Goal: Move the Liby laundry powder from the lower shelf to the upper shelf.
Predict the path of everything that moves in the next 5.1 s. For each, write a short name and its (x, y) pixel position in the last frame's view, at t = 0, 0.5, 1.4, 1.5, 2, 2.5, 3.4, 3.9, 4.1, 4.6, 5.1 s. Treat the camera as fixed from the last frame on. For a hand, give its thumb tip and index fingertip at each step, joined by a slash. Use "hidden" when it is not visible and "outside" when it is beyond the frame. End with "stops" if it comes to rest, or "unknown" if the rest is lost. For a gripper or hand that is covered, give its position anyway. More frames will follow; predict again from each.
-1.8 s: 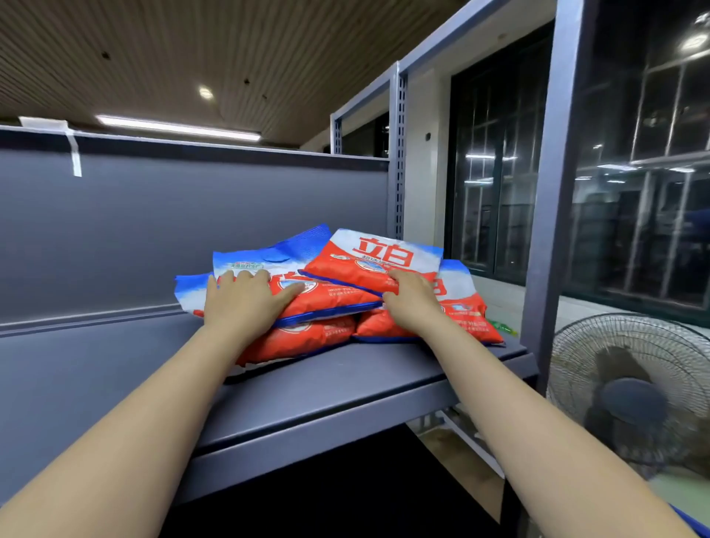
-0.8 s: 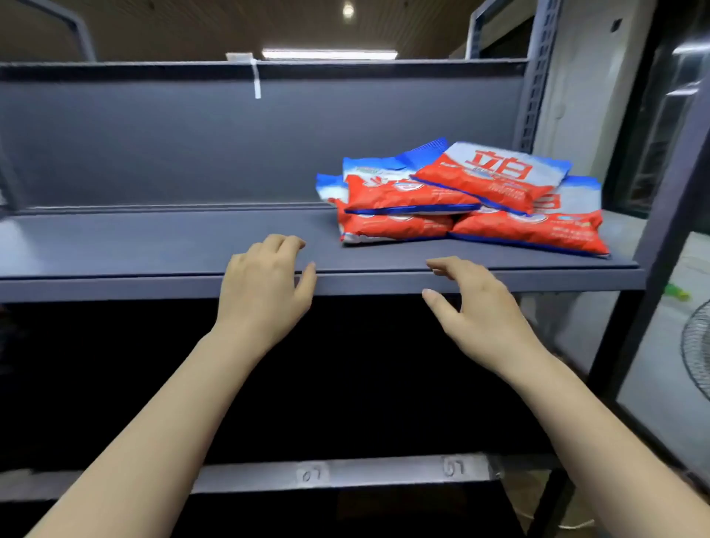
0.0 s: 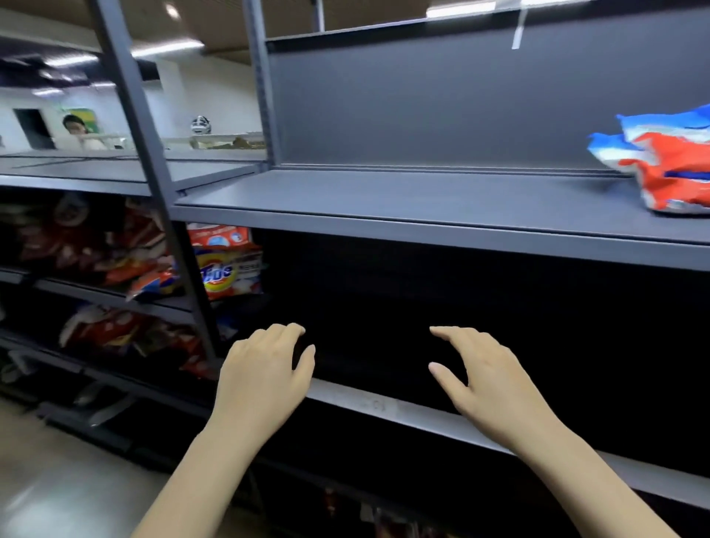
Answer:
red, white and blue Liby powder bag: (64, 227) (64, 227) (64, 227) (64, 227) (64, 227) (64, 227) (64, 224) (59, 226) (57, 226) (51, 228) (46, 238)
red, white and blue Liby powder bag: (141, 222) (141, 222) (141, 222) (141, 222) (141, 222) (141, 222) (139, 221) (137, 224) (136, 225) (133, 228) (98, 240)
left hand: (311, 353)/(300, 342) (144, 352)/(143, 339) (54, 291)/(56, 285) (54, 286)/(57, 280) (1, 268)/(11, 262) outside (45, 228)/(50, 225) unknown
right hand: (431, 361)/(428, 322) (241, 355)/(248, 323) (108, 297)/(114, 277) (108, 291)/(115, 273) (63, 278)/(79, 264) (57, 259)/(75, 247) (111, 238)/(128, 237) unknown

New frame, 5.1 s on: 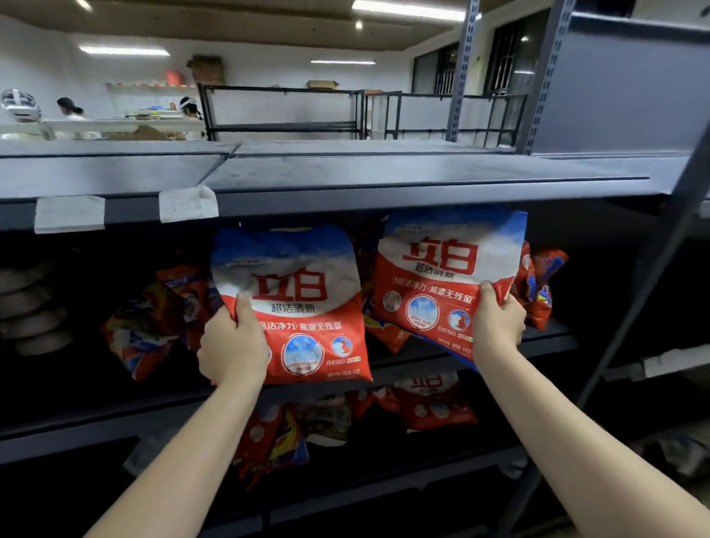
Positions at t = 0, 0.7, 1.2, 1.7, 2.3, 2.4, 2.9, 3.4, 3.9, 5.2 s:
red, white and blue Liby powder bag: (294, 305) (479, 325) (708, 295) outside outside outside outside outside outside outside
red, white and blue Liby powder bag: (444, 280) (701, 338) outside outside outside outside outside outside outside outside
left hand: (235, 291)/(249, 320) (434, 305)/(438, 335) (689, 274)/(666, 301) outside outside outside outside outside outside outside
right hand: (489, 278)/(479, 291) outside outside outside outside outside outside outside outside outside

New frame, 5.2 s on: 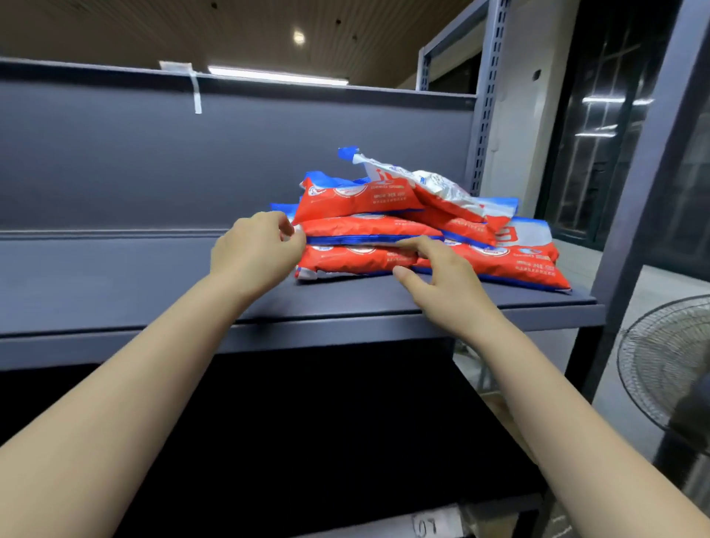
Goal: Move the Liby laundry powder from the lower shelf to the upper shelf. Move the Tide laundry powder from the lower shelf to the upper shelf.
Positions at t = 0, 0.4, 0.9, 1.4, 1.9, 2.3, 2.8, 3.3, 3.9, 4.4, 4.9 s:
left hand: (298, 227)/(295, 232) (221, 331)/(211, 331) outside outside unknown
right hand: (396, 268)/(395, 244) (353, 357)/(348, 324) outside/(19, 500) outside outside outside outside outside outside outside outside

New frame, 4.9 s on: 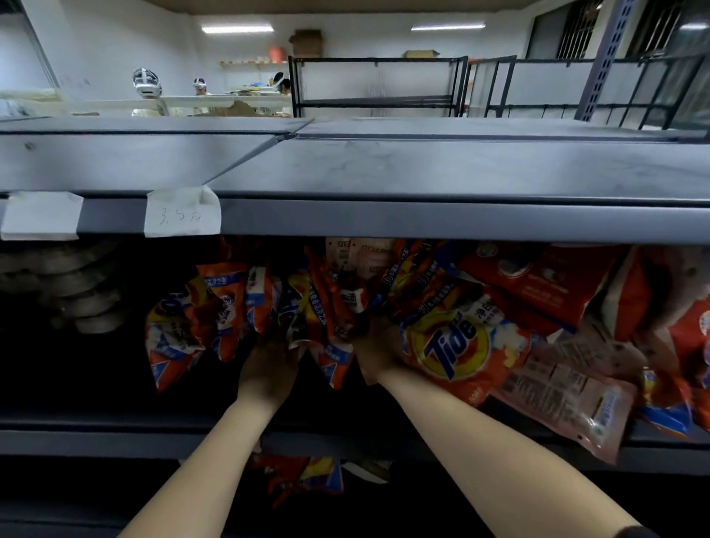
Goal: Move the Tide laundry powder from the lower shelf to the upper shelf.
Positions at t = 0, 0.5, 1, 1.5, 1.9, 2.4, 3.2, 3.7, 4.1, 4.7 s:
small orange Tide powder bag: (295, 319) (314, 339) (369, 348) (632, 486) hidden hidden hidden outside outside outside
small orange Tide powder bag: (335, 331) (381, 339) (492, 360) outside hidden hidden hidden outside outside outside
left hand: (301, 337)/(288, 316) (300, 367)/(312, 370) (364, 355)/(369, 357) (590, 489)/outside unknown
right hand: (336, 329)/(350, 320) (427, 319)/(433, 306) (580, 368)/(566, 380) outside unknown

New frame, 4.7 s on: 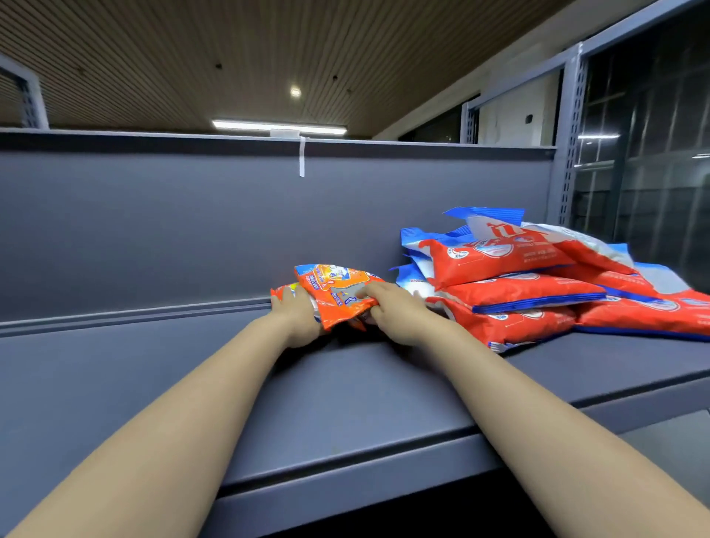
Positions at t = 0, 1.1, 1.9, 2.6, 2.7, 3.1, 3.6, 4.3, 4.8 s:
small orange Tide powder bag: (342, 291) (349, 278) stops
left hand: (331, 323)/(304, 293) (211, 372)/(204, 366) unknown
right hand: (371, 305)/(355, 296) (336, 415)/(331, 367) unknown

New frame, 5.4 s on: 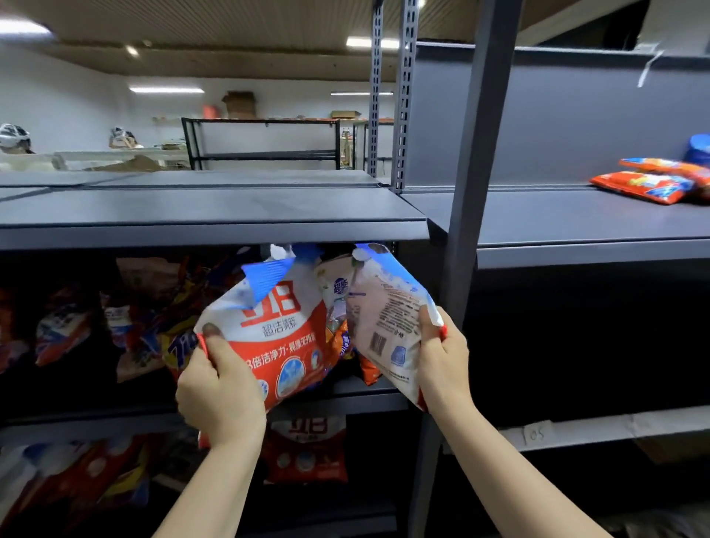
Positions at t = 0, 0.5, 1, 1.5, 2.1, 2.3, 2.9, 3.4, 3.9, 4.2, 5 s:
red, white and blue Liby powder bag: (270, 333) (360, 341) (644, 224) outside outside outside outside outside outside outside outside
red, white and blue Liby powder bag: (390, 322) (529, 344) outside outside outside outside outside outside outside outside outside
left hand: (203, 323)/(229, 347) (265, 339)/(310, 370) (543, 203)/(569, 248) outside outside outside outside outside outside outside outside
right hand: (423, 307)/(403, 303) (584, 345)/(551, 349) outside outside outside outside outside outside outside outside outside

